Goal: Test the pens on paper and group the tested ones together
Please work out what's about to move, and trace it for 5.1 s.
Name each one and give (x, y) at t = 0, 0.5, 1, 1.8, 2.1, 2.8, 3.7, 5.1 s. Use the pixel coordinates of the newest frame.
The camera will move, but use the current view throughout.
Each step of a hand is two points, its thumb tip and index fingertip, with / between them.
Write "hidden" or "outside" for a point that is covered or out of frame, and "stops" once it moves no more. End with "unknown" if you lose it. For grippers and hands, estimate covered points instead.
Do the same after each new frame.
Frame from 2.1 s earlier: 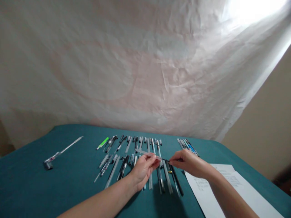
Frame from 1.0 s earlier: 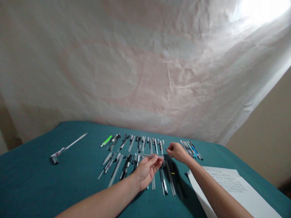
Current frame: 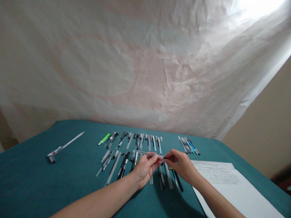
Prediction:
clear gel pen: (151, 154) (151, 154) (151, 154) (151, 154) (152, 154) (151, 154) (152, 153) (202, 148)
left hand: (158, 156)/(156, 155) (159, 156)/(156, 155) (158, 156)/(156, 155) (159, 157)/(157, 156) (159, 157)/(157, 156) (159, 157)/(157, 155) (160, 157)/(158, 156) (181, 175)/(186, 186)
right hand: (165, 160)/(166, 160) (165, 158)/(165, 162) (166, 160)/(167, 161) (165, 158)/(167, 166) (166, 157)/(167, 166) (165, 159)/(167, 165) (165, 157)/(167, 169) (190, 147)/(187, 146)

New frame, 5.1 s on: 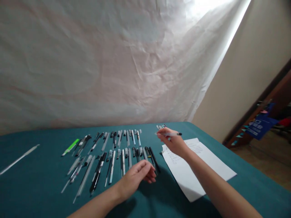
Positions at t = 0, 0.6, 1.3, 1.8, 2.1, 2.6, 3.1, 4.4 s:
clear gel pen: (169, 134) (191, 154) (191, 157) (191, 156) (192, 156) (192, 156) (191, 152) (147, 155)
clear pen cap: (140, 131) (140, 131) (140, 131) (140, 131) (140, 131) (140, 131) (140, 131) (141, 148)
left hand: (151, 164)/(156, 173) (183, 199)/(186, 178) (184, 201)/(181, 179) (184, 201)/(181, 179) unknown
right hand: (159, 136)/(157, 136) (181, 154)/(183, 158) (182, 156)/(185, 162) (182, 157)/(185, 161) (183, 157)/(186, 162) (183, 157)/(186, 161) (180, 149)/(178, 151) (141, 153)/(138, 152)

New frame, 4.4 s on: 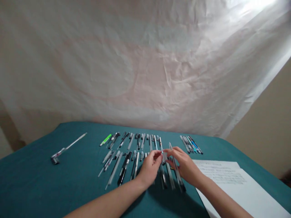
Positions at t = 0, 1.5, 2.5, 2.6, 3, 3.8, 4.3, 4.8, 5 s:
clear gel pen: (175, 163) (177, 185) (160, 155) (161, 152) (198, 139) (197, 138) hidden hidden hidden
clear pen cap: (163, 154) (163, 161) (150, 147) (150, 143) (192, 131) hidden hidden hidden hidden
left hand: (163, 156)/(164, 153) (166, 158)/(164, 154) (151, 143)/(148, 140) (152, 144)/(149, 140) (158, 162)/(163, 159) (158, 164)/(164, 163) stops
right hand: (169, 160)/(166, 158) (169, 173)/(168, 173) (170, 166)/(169, 168) (172, 162)/(171, 164) (203, 146)/(203, 149) (189, 140)/(197, 136) (181, 142)/(189, 138) (179, 140)/(187, 137) (179, 140)/(186, 136)

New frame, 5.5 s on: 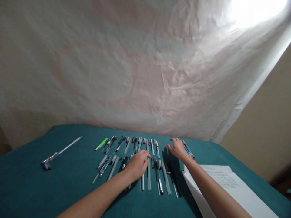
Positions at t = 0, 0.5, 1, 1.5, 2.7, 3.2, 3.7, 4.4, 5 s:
black pen: (175, 179) (175, 179) (176, 172) (174, 165) (180, 168) (168, 163) (169, 164) (175, 168) (176, 169)
gold pen tip: (169, 173) (169, 173) (169, 173) (169, 173) (169, 173) (169, 173) (169, 172) (179, 154) (184, 154)
thin pen refill: (175, 188) (175, 188) (173, 175) (171, 161) (192, 146) hidden hidden hidden hidden
left hand: (148, 160)/(152, 159) (151, 166)/(156, 165) (159, 173)/(165, 174) (173, 182)/(170, 172) (173, 190)/(176, 187) (169, 176)/(170, 174) (170, 177)/(171, 174) (173, 180)/(174, 178) (173, 181)/(175, 180)
right hand: (168, 144)/(171, 140) (173, 175)/(173, 166) (178, 176)/(175, 169) (169, 167)/(170, 169) (190, 150)/(189, 151) (173, 168)/(173, 170) (172, 173)/(171, 171) (182, 157)/(178, 156) (187, 154)/(182, 152)

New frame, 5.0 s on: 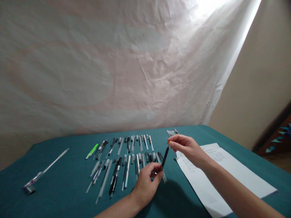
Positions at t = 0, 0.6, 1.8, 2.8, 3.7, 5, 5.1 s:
black pen: (164, 160) (164, 161) (162, 161) (162, 160) (190, 149) (214, 163) (214, 163)
gold pen tip: (169, 144) (168, 148) (164, 145) (163, 144) hidden (200, 167) (200, 167)
left hand: (163, 172)/(165, 170) (162, 172)/(164, 171) (163, 172)/(164, 173) (163, 172)/(164, 172) (172, 187)/(179, 184) (206, 211)/(200, 185) (206, 211)/(200, 186)
right hand: (171, 144)/(167, 142) (168, 149)/(168, 149) (166, 146)/(161, 148) (166, 146)/(162, 146) (186, 153)/(182, 150) (203, 164)/(206, 169) (203, 163)/(206, 169)

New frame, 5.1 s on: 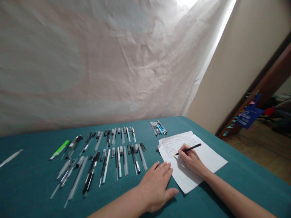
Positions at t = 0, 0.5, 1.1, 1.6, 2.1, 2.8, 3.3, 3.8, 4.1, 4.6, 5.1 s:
black pen: (189, 149) (188, 149) (188, 149) (189, 149) (189, 148) (147, 151) (141, 158) (142, 167) (143, 167) (143, 171) (123, 145)
black pen cap: (143, 147) (143, 147) (143, 147) (143, 147) (143, 147) (137, 148) (132, 148) (128, 146) (126, 148) (130, 151) (112, 139)
gold pen tip: (177, 154) (177, 154) (177, 154) (178, 154) (173, 149) (140, 139) (134, 138) (129, 153) (128, 152) hidden hidden
left hand: (180, 192)/(176, 170) (179, 191)/(176, 170) (180, 192)/(176, 171) (180, 192)/(176, 170) (176, 192)/(173, 172) (137, 157)/(142, 157) (135, 149)/(132, 144) (124, 143)/(122, 141) (127, 147)/(125, 144) (130, 150)/(127, 147) (114, 138)/(110, 138)
right hand: (180, 150)/(182, 155) (180, 151)/(182, 155) (180, 150)/(182, 155) (180, 150)/(182, 155) (179, 148)/(179, 151) (144, 153)/(139, 146) (134, 160)/(130, 149) (138, 164)/(133, 165) (137, 162)/(134, 164) (137, 164)/(134, 166) (137, 152)/(134, 151)

